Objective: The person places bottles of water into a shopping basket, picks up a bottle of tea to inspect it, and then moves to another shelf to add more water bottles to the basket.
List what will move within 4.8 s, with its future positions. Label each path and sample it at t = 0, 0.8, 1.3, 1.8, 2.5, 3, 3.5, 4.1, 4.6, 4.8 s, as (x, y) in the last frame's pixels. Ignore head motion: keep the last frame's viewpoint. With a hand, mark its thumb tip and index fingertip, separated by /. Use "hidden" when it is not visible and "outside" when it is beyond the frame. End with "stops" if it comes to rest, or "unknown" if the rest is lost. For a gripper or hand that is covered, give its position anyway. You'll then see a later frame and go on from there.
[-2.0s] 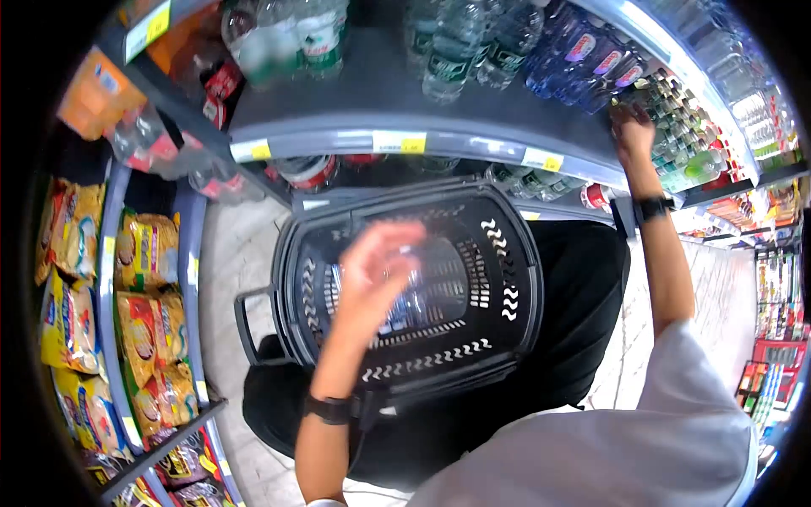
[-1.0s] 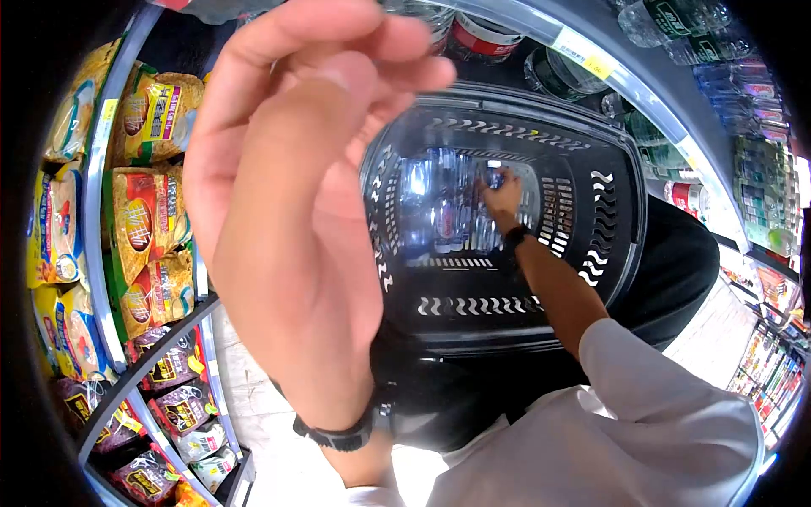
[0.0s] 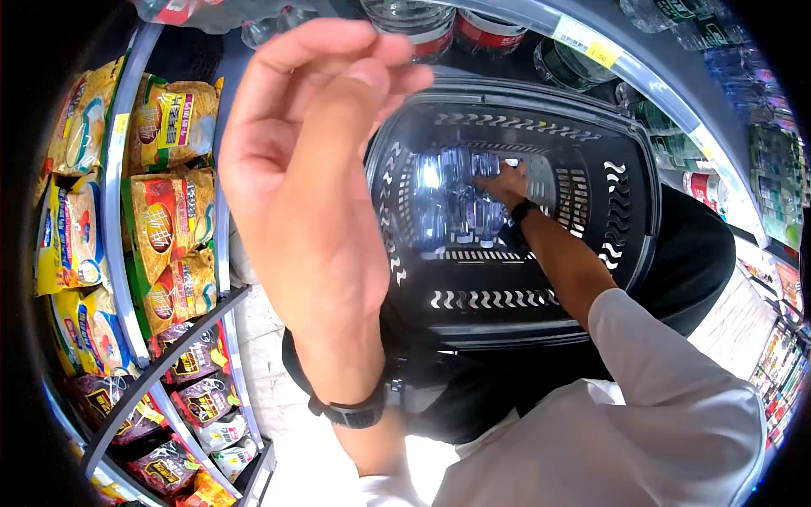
blue Ganten water bottle: (488, 200) (618, 193) (686, 274) (670, 263) (782, 134) (758, 95) stops
blue Ganten water bottle: (461, 198) (669, 366) hidden hidden hidden hidden hidden hidden hidden hidden
left hand: (350, 62)/(354, 17) (610, 261)/(609, 172) (665, 283)/(656, 214) (658, 277)/(653, 239) (645, 239)/(645, 204) (636, 209)/(634, 169) (622, 172)/(630, 155) (671, 221)/(658, 234) (660, 298)/(654, 216) (670, 281)/(674, 209)
right hand: (475, 179)/(505, 163) (633, 184)/(618, 150) (763, 228)/(764, 164) (712, 216)/(696, 192) unknown

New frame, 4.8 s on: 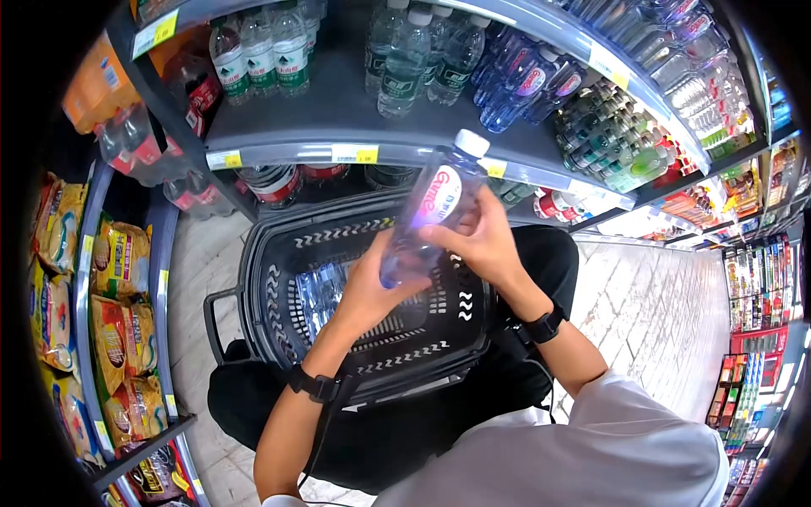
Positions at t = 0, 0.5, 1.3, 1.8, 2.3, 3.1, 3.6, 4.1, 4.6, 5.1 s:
blue Ganten water bottle: (431, 213) (565, 118) (546, 106) stops
blue Ganten water bottle: hidden hidden (328, 279) (328, 293) (328, 301) (311, 306) (320, 304) (320, 283) (441, 250) (468, 230)
blue Ganten water bottle: hidden hidden (301, 309) (301, 309) (301, 309) (301, 309) (294, 301) (275, 277) (331, 270) (359, 309)
left hand: (429, 271)/(409, 225) (401, 243)/(402, 232) (400, 269)/(402, 261) (358, 244)/(361, 233) (213, 248)/(216, 233) (184, 266)/(186, 245) (188, 251)/(187, 238) (241, 223)/(238, 212) (313, 217)/(360, 222) (312, 252)/(403, 238)
right hand: (426, 228)/(444, 176) (561, 117)/(582, 106) (532, 121)/(546, 105) (541, 128)/(544, 122) (307, 300)/(323, 293) (302, 320)/(320, 298) (314, 294)/(327, 291) (318, 265)/(307, 270) (458, 221)/(428, 222) (482, 231)/(444, 208)

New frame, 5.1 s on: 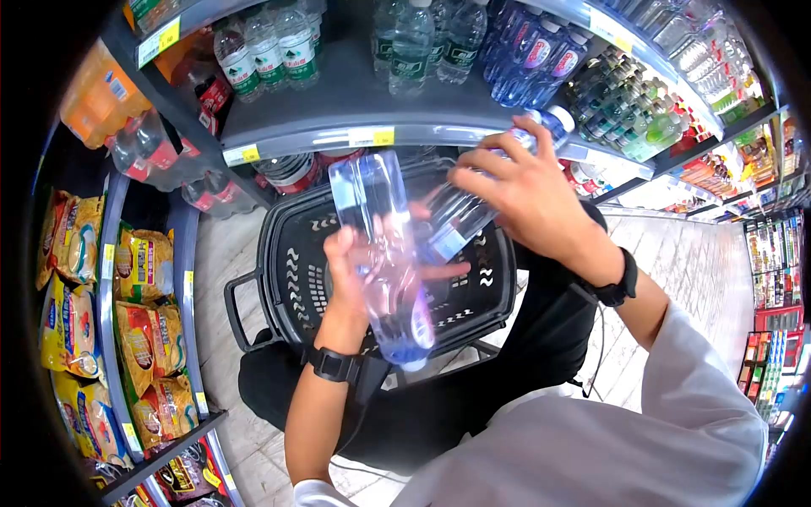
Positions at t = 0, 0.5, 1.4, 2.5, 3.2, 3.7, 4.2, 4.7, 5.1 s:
blue Ganten water bottle: (488, 190) (481, 141) (589, 99) (581, 78) stops
blue Ganten water bottle: (383, 257) (404, 255) (408, 234) (391, 226) (452, 254) (480, 198) (596, 132) (583, 102) (578, 95)
left hand: (335, 225)/(425, 206) (399, 271)/(438, 217) (399, 228)/(404, 206) (344, 202)/(377, 197) (380, 307)/(430, 211) (411, 254)/(395, 195) (466, 279)/(465, 240) (450, 259)/(448, 228) (420, 232)/(418, 209)
right hand: (502, 196)/(462, 174) (510, 168)/(511, 136) (574, 110)/(585, 100) (485, 229)/(470, 174) (504, 240)/(500, 195) (532, 199)/(503, 191) (571, 135)/(595, 121) (568, 98)/(592, 92) (561, 92)/(587, 87)

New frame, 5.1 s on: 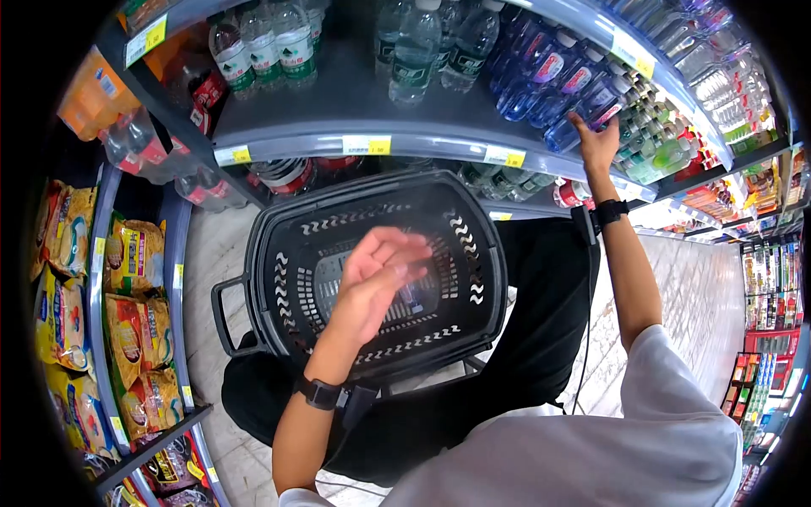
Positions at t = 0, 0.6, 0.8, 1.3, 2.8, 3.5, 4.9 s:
blue Ganten water bottle: (412, 292) (412, 292) hidden hidden (571, 108) (570, 98) (580, 108)
left hand: (407, 264)/(407, 237) (324, 209)/(328, 199) (317, 212)/(319, 204) (373, 213)/(368, 203) (416, 258)/(409, 228) (425, 268)/(425, 247) (408, 291)/(410, 277)
right hand: (571, 111)/(598, 107) (384, 252)/(387, 254) (395, 286)/(403, 277) (402, 283)/(406, 269) (554, 113)/(585, 118) (553, 108)/(584, 102) (739, 437)/(755, 411)

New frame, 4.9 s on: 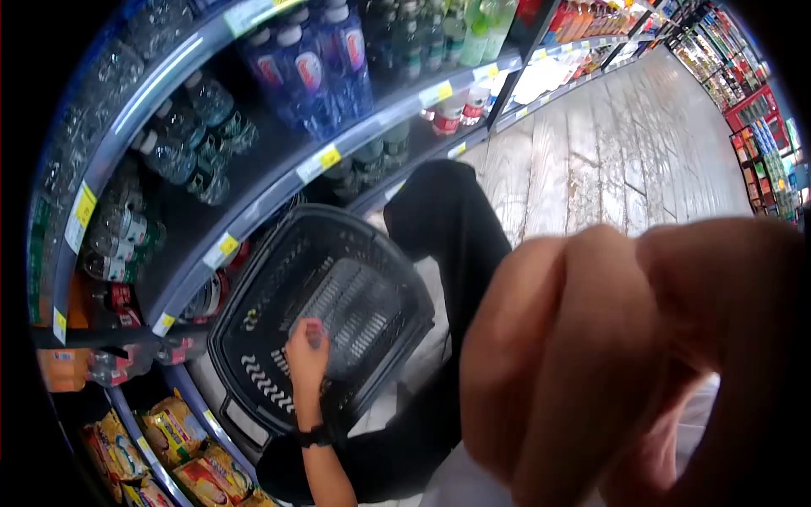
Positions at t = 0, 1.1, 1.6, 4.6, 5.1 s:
left hand: (322, 334)/(315, 324) (257, 375)/(230, 378) (262, 408)/(243, 420) unknown
right hand: outside (346, 240)/(360, 202) (356, 244)/(361, 222) unknown

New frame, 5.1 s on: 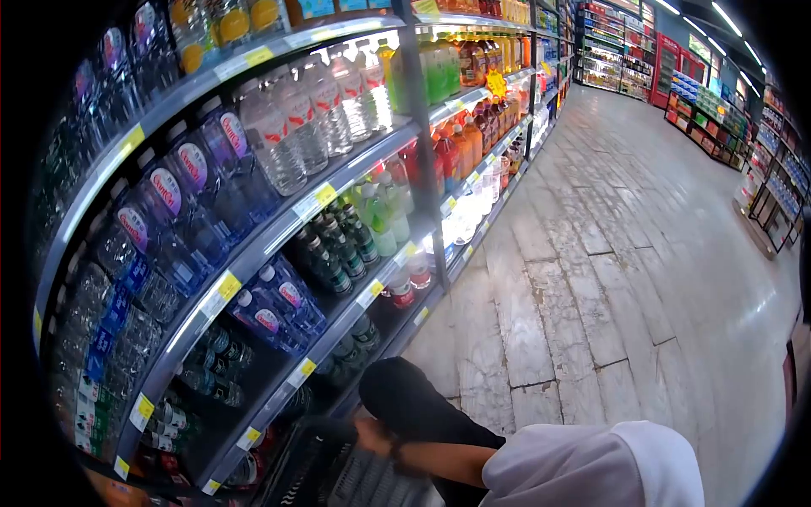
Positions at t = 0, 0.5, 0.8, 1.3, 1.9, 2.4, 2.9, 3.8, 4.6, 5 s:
black plastic shopping basket: hidden (333, 484) (320, 494) (354, 499) outside (316, 466) (353, 456) outside (583, 354) (653, 223)
small black stool: hidden hidden outside outside outside (489, 503) (506, 488) (741, 417) hidden (773, 336)

